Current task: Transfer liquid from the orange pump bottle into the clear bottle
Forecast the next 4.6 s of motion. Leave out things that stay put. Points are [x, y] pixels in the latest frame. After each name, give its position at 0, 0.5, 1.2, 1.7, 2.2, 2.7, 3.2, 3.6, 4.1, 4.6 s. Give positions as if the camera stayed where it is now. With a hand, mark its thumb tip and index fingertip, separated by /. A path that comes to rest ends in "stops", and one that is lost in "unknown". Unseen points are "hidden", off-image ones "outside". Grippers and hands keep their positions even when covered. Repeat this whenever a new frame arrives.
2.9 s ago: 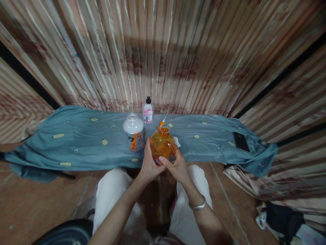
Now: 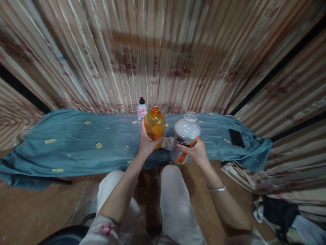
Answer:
orange translucent pump bottle: [155, 127] [165, 127] [165, 127] [164, 126] [164, 128] [166, 129] [168, 128] stops
large clear bottle with white and orange label: [185, 139] [190, 138] [190, 132] [189, 134] [190, 135] [192, 133] [192, 135] [192, 134] [196, 133] [193, 134]
left hand: [164, 137]/[144, 118] [170, 138]/[156, 119] [170, 138]/[157, 120] [165, 135]/[155, 122] [166, 137]/[157, 123] [168, 138]/[162, 126] stops
right hand: [176, 145]/[183, 137] [183, 146]/[188, 138] [186, 139]/[191, 127] [185, 141]/[191, 129] [185, 142]/[192, 130] [188, 141]/[193, 127] [187, 142]/[190, 133] [189, 142]/[192, 129] [191, 141]/[196, 126] [189, 142]/[193, 130]

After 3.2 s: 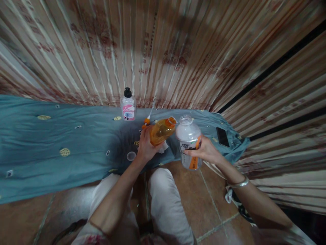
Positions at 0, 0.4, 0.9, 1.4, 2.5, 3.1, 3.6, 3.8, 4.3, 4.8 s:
large clear bottle with white and orange label: [190, 142] [190, 141] [194, 140] [191, 141] [187, 144] [190, 150] [192, 154] [193, 152] [188, 134] [187, 133]
right hand: [184, 151]/[187, 138] [186, 150]/[189, 134] [188, 149]/[194, 130] [186, 151]/[190, 134] [186, 151]/[184, 139] [190, 161]/[183, 144] [194, 162]/[186, 146] [196, 161]/[187, 144] [184, 139]/[186, 133] [183, 139]/[185, 132]

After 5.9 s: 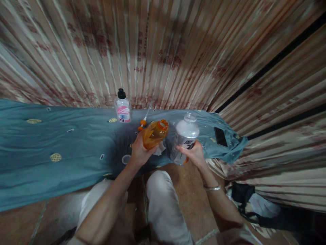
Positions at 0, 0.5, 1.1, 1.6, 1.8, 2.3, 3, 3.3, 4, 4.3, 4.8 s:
large clear bottle with white and orange label: [184, 140] [188, 151] [193, 146] [197, 145] [198, 146] [199, 144] [198, 141] [197, 139] stops
right hand: [176, 147]/[183, 140] [182, 162]/[186, 147] [187, 159]/[191, 139] [191, 156]/[196, 134] [192, 156]/[196, 134] [195, 156]/[197, 132] [194, 154]/[196, 135] [194, 151]/[195, 132] [193, 151]/[194, 133] [194, 152]/[196, 134] [195, 151]/[199, 133]

